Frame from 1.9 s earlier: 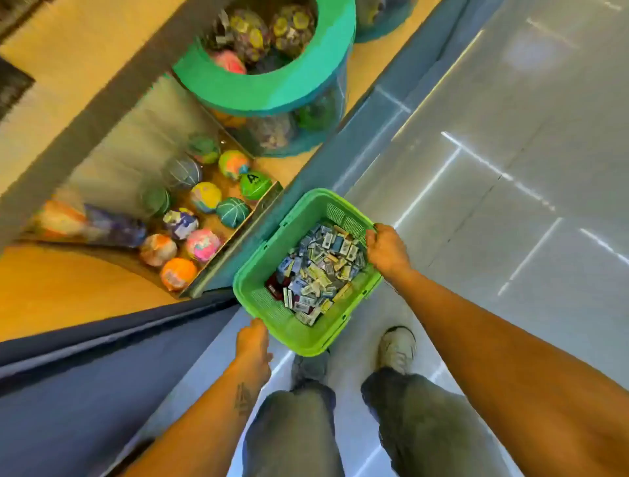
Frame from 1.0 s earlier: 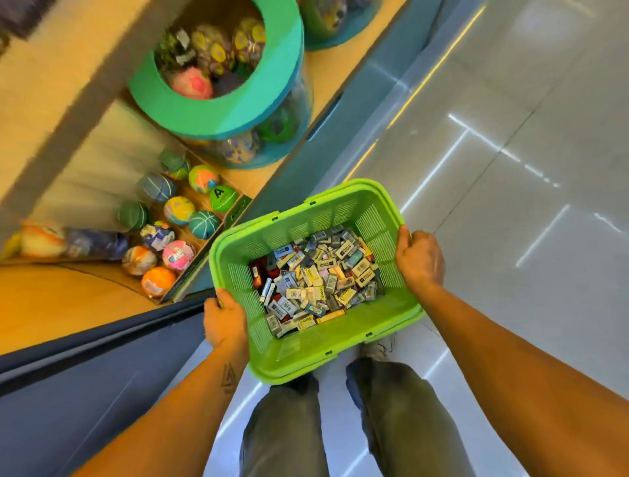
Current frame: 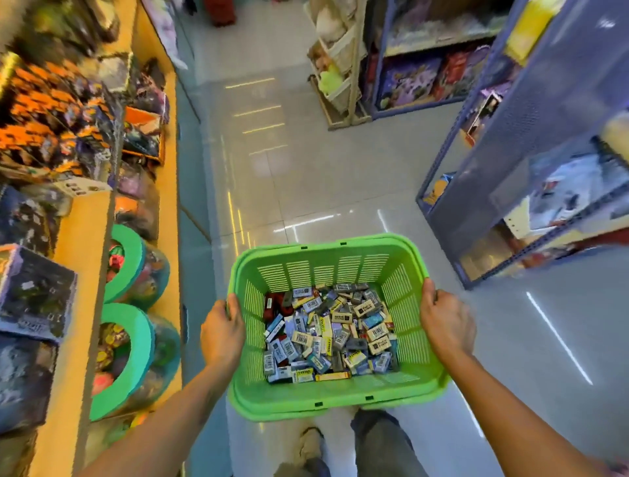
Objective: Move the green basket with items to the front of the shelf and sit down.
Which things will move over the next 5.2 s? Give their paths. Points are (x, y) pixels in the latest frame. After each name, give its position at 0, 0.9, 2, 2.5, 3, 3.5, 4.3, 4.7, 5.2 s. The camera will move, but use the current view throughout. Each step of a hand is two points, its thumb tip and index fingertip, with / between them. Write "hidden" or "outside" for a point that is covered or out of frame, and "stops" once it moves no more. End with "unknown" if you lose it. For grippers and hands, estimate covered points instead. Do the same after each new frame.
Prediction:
green plastic basket: (334, 328) outside outside outside outside outside outside outside outside
left hand: (234, 291)/(236, 319) outside outside outside outside outside outside outside outside
right hand: (434, 281)/(431, 310) outside outside outside outside outside outside outside outside

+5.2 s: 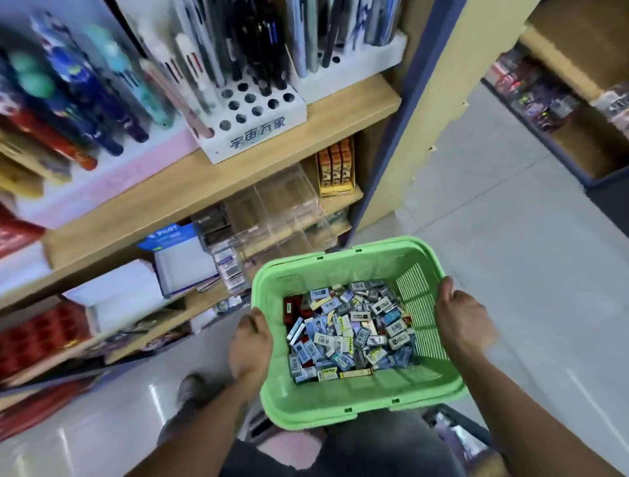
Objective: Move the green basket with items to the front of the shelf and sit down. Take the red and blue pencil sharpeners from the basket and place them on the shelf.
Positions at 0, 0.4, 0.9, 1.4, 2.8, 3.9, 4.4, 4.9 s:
green plastic basket: (356, 332) (259, 362) (219, 365) (229, 353) (238, 355) (246, 345) stops
left hand: (250, 309)/(255, 325) (165, 358)/(174, 370) (135, 379)/(145, 391) (165, 370)/(170, 377) (196, 359)/(189, 345) (217, 360)/(210, 353) (225, 368)/(215, 351) (242, 366)/(234, 354)
right hand: (445, 276)/(444, 313) (332, 309)/(339, 337) (270, 308)/(286, 323) (266, 308)/(282, 320) (252, 331)/(251, 319) (224, 354)/(213, 344) (244, 352)/(230, 351) (261, 332)/(257, 331)

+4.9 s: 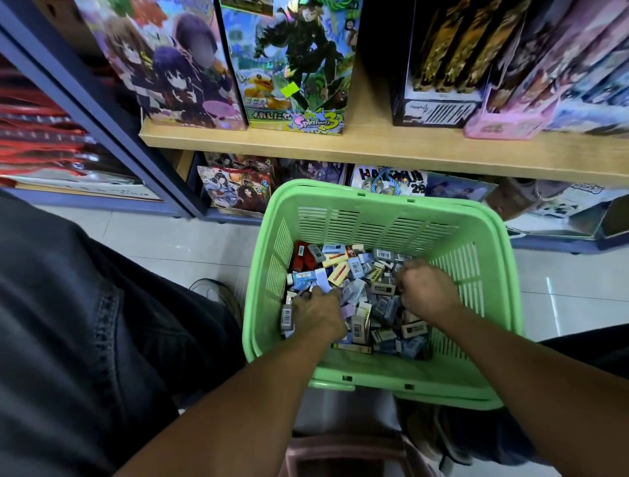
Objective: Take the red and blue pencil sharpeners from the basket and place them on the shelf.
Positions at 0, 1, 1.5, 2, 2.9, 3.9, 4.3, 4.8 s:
left hand: (338, 326)/(330, 296) (358, 308)/(363, 291) (312, 312)/(306, 302) (329, 330)/(322, 318) (323, 325)/(317, 312) (325, 316)/(321, 312) (341, 300)/(323, 289) (341, 307)/(320, 284)
right hand: (410, 291)/(398, 283) (387, 285)/(378, 279) (348, 338)/(328, 316) (399, 287)/(390, 277) (331, 322)/(322, 300) (372, 279)/(352, 258) (334, 279)/(325, 245) (334, 287)/(331, 267)

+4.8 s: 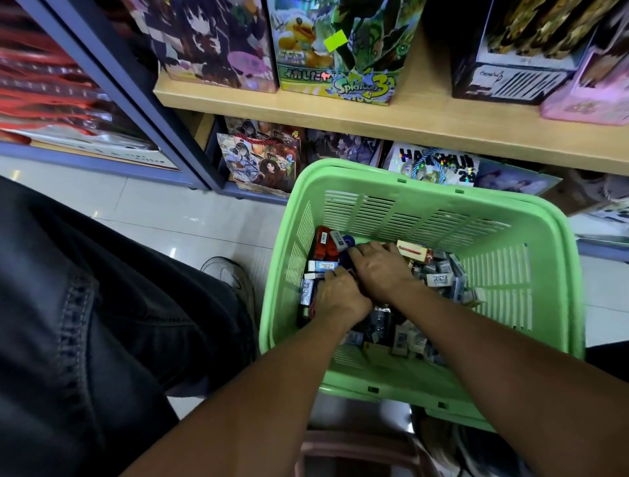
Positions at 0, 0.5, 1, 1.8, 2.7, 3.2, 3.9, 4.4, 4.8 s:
red pencil sharpener: hidden hidden hidden hidden hidden (346, 308) (346, 291) (356, 276) (362, 273)
left hand: (363, 301)/(341, 273) (381, 311)/(355, 276) (405, 317)/(391, 285) (320, 291)/(321, 289) (384, 284)/(373, 288) (332, 294)/(327, 284) (324, 307)/(321, 294) (334, 307)/(327, 289) (343, 317)/(326, 287)
right hand: (355, 278)/(353, 256) (373, 295)/(363, 278) (401, 289)/(398, 286) (346, 277)/(335, 270) (402, 284)/(420, 271) (348, 291)/(340, 286) (347, 307)/(353, 297) (348, 288)/(358, 287) (353, 282)/(361, 281)

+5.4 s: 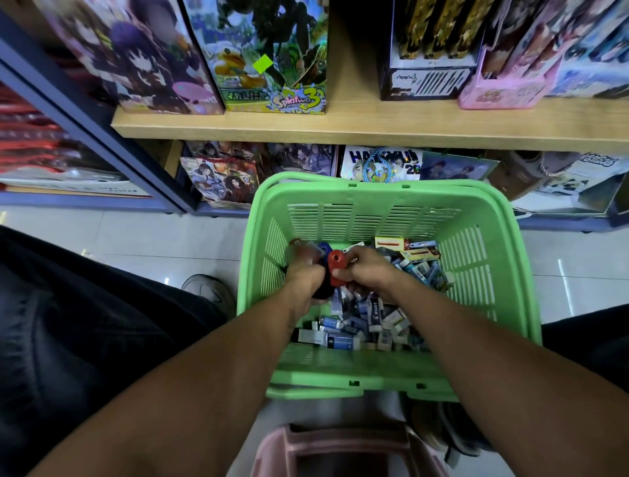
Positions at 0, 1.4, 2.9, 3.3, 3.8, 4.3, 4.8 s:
bunch of red and blue pencil sharpeners: (310, 256) (307, 252) (301, 264) stops
left hand: (328, 271)/(320, 269) (323, 266)/(299, 249) (327, 278)/(312, 276) (311, 286)/(306, 280) (305, 286)/(300, 276) (299, 288)/(297, 277) (299, 293)/(296, 287)
right hand: (335, 274)/(341, 266) (335, 351)/(313, 335) (327, 286)/(315, 276) (333, 259)/(311, 242) (377, 251)/(378, 245) (329, 275)/(335, 253) (322, 284)/(333, 252)

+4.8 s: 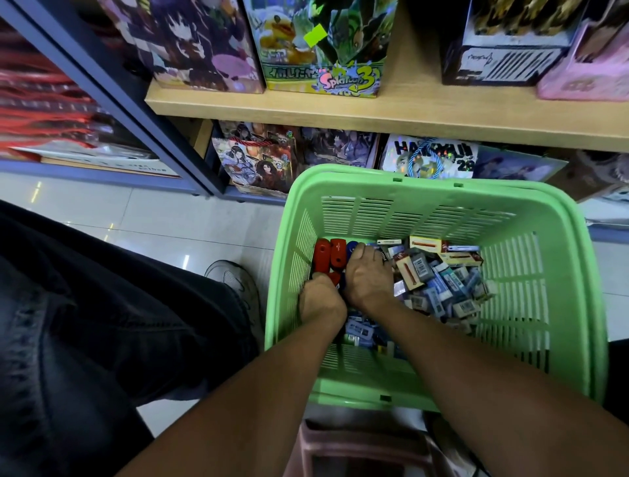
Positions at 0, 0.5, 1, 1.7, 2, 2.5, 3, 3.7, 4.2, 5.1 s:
bunch of red and blue pencil sharpeners: (329, 260) (327, 266) (327, 274) (338, 261) (345, 258) (344, 255) (341, 252) (338, 243) (326, 64) hidden
blue pencil sharpener: (352, 250) (346, 264) (342, 280) (367, 280) (358, 267) (356, 270) (359, 266) (375, 248) (437, 36) hidden
left hand: (325, 289)/(322, 282) (341, 309)/(331, 304) (357, 329)/(343, 313) (341, 274)/(323, 256) (340, 274)/(325, 244) (348, 275)/(343, 261) (341, 266)/(321, 256) (356, 228)/(349, 228) (384, 42)/(387, 61) unknown
right hand: (348, 281)/(363, 248) (341, 291)/(352, 251) (337, 294)/(349, 268) (352, 267)/(362, 261) (355, 272)/(358, 258) (352, 284)/(347, 260) (344, 244)/(361, 255) (344, 249)/(349, 226) (383, 18)/outside unknown

